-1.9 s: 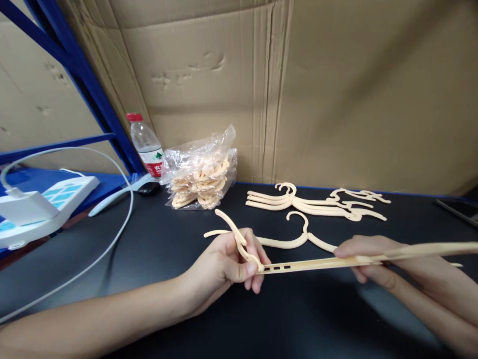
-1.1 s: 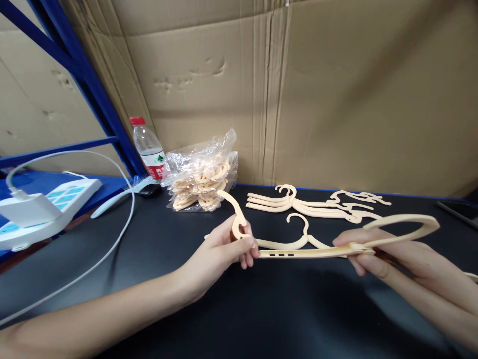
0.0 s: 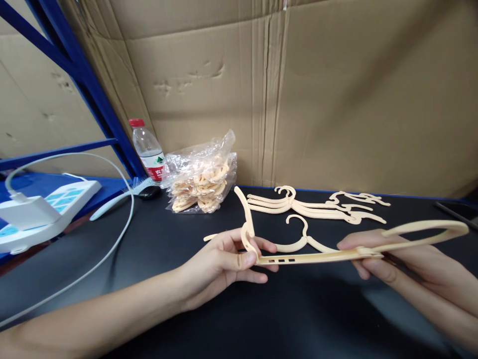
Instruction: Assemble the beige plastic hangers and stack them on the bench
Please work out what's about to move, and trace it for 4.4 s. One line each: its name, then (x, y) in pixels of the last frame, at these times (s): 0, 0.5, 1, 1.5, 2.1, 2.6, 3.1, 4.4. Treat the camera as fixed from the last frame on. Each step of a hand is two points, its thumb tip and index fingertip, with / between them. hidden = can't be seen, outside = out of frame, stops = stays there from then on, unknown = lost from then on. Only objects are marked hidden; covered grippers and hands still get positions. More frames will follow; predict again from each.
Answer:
beige plastic hanger: (366, 253) (367, 259) (364, 261) (362, 273) (351, 243) (353, 223) (313, 248) (305, 232)
beige hanger end piece: (248, 225) (255, 235) (254, 234) (250, 237) (239, 236) (241, 246) (229, 240) (230, 230)
left hand: (264, 259)/(262, 254) (267, 269)/(264, 264) (268, 273)/(270, 266) (273, 273)/(256, 268) (273, 264)/(257, 263) (299, 328)/(282, 330) (288, 357)/(296, 277) (264, 290)/(284, 240)
right hand: (364, 269)/(343, 252) (367, 276)/(345, 258) (366, 279)/(344, 259) (367, 290)/(343, 267) (358, 257)/(345, 248) (350, 232)/(348, 217) (319, 255)/(310, 242) (363, 193)/(351, 195)

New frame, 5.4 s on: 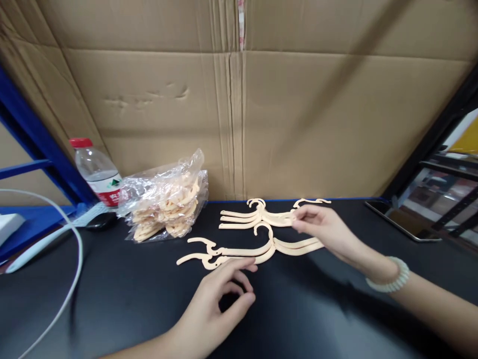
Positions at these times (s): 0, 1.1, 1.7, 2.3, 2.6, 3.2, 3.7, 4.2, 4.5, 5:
beige plastic hanger: (261, 220) (260, 222) (297, 221) (307, 237) (310, 252) (310, 263) (302, 278) (298, 272) (295, 252) (292, 245)
beige hanger end piece: (296, 213) (216, 267) (210, 240) (205, 246) (210, 251) (216, 260) (215, 260) (205, 263) (203, 272) (214, 295)
left hand: (250, 291)/(257, 262) (242, 270)/(238, 288) (224, 249)/(221, 252) (229, 259)/(225, 259) (233, 267)/(229, 272) (236, 283)/(229, 283) (235, 277)/(223, 282) (235, 274)/(222, 283) (235, 273)/(226, 277) (252, 323)/(256, 310)
right hand: (293, 222)/(295, 221) (279, 223)/(281, 225) (306, 232)/(299, 234) (306, 245)/(298, 248) (307, 257)/(292, 254) (305, 269)/(295, 274) (304, 281)/(287, 282) (300, 278)/(291, 277) (297, 255)/(296, 251) (293, 239)/(296, 215)

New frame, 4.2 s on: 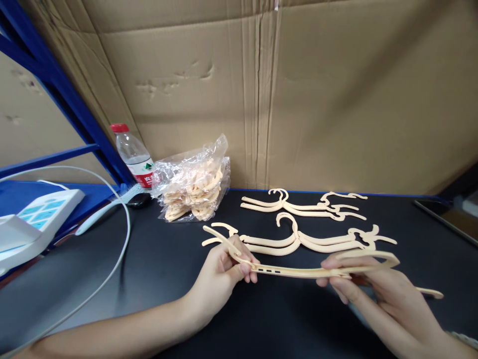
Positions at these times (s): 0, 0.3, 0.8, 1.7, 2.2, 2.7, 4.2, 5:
beige plastic hanger: (338, 272) (333, 250) (324, 240) (303, 246) (301, 241) stops
beige hanger end piece: (230, 247) (228, 255) (240, 279) (229, 241) (230, 240) (230, 244) (230, 244) hidden
beige hanger end piece: hidden hidden hidden hidden hidden (333, 194) (368, 200) (250, 251)
left hand: (261, 263)/(248, 269) (261, 262)/(251, 264) (280, 315)/(282, 301) (276, 344)/(287, 276) (267, 304)/(282, 256) (265, 303)/(284, 257) (262, 295)/(284, 262) (262, 264)/(259, 240)
right hand: (336, 277)/(326, 276) (333, 252)/(330, 247) (325, 234)/(327, 208) (311, 251)/(298, 228) (317, 246)/(303, 228) (348, 197)/(335, 194) (365, 204)/(369, 203) (255, 256)/(260, 246)

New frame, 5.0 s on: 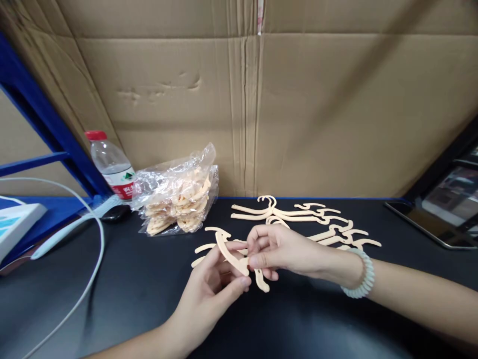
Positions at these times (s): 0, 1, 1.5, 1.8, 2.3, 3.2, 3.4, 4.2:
beige plastic hanger: (272, 212) (274, 205) (299, 226) (307, 237) (311, 246) (307, 264) (307, 251) (303, 247)
beige hanger end piece: (240, 263) (226, 249) (210, 238) (216, 235) (222, 242) (216, 252) stops
left hand: (253, 276)/(249, 251) (246, 261)/(237, 264) (234, 248)/(232, 253) (235, 248)/(234, 252) (242, 261)/(238, 266) (242, 274)/(229, 275) (239, 269)/(230, 271) (223, 279)/(221, 272)
right hand: (246, 268)/(251, 257) (298, 211)/(299, 213) (325, 234)/(317, 232) (325, 242)/(319, 238) (330, 246)/(321, 245) (330, 257)/(318, 254) (327, 252)/(318, 249) (322, 252)/(316, 247)

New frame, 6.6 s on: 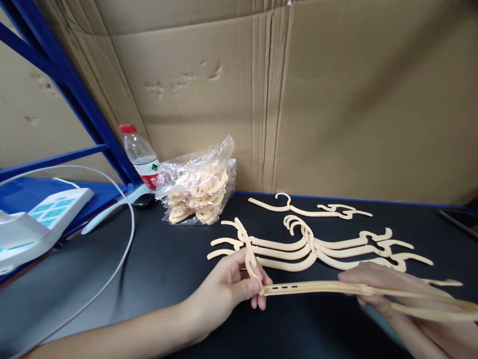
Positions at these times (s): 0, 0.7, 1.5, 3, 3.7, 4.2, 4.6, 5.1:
beige plastic hanger: hidden (365, 306) (332, 258) (319, 265) stops
beige plastic hanger: (288, 207) (288, 207) (288, 207) (288, 207) (288, 207) (288, 207) (290, 204) (354, 235)
beige hanger end piece: (249, 256) (243, 256) (236, 290) (226, 260) stops
beige hanger end piece: hidden hidden hidden (334, 205) (277, 288) (250, 253) (241, 248) (233, 247)
left hand: (271, 281)/(259, 282) (266, 272)/(253, 283) outside (279, 344)/(294, 303) (286, 290)/(283, 285) (261, 261)/(255, 274) (259, 258)/(251, 266) (260, 265)/(256, 247)

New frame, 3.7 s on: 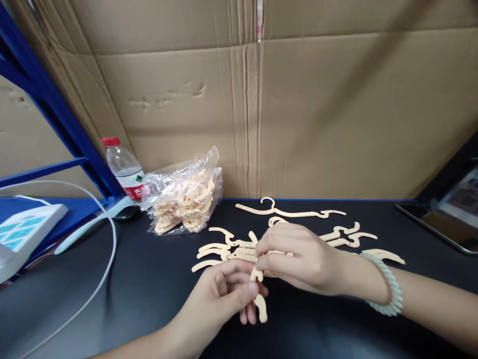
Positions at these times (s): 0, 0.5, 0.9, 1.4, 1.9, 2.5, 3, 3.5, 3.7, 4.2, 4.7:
beige plastic hanger: (273, 210) (273, 210) (273, 207) (318, 227) (338, 259) (338, 271) (334, 282) (332, 279) (333, 283) (333, 280) (328, 289)
beige hanger end piece: (258, 279) (235, 253) (227, 249) (219, 249) (224, 250) (235, 258) (233, 262) (237, 263) (238, 264) (232, 261) (231, 262)
left hand: (264, 280)/(264, 278) (244, 259)/(240, 272) (242, 255)/(236, 265) (243, 262)/(241, 247) (246, 268)/(243, 276) (255, 286)/(250, 290) (254, 292)/(243, 296) (259, 296)/(244, 298) (260, 301)/(247, 302) (254, 291)/(241, 293) (254, 292)/(239, 295)
right hand: (262, 268)/(262, 275) (288, 208)/(286, 210) (274, 208)/(279, 210) (324, 233)/(314, 233) (341, 267)/(330, 260) (339, 275)/(327, 278) (338, 284)/(325, 288) (335, 283)/(322, 280) (336, 287)/(324, 285) (331, 286)/(321, 281) (330, 296)/(322, 290)

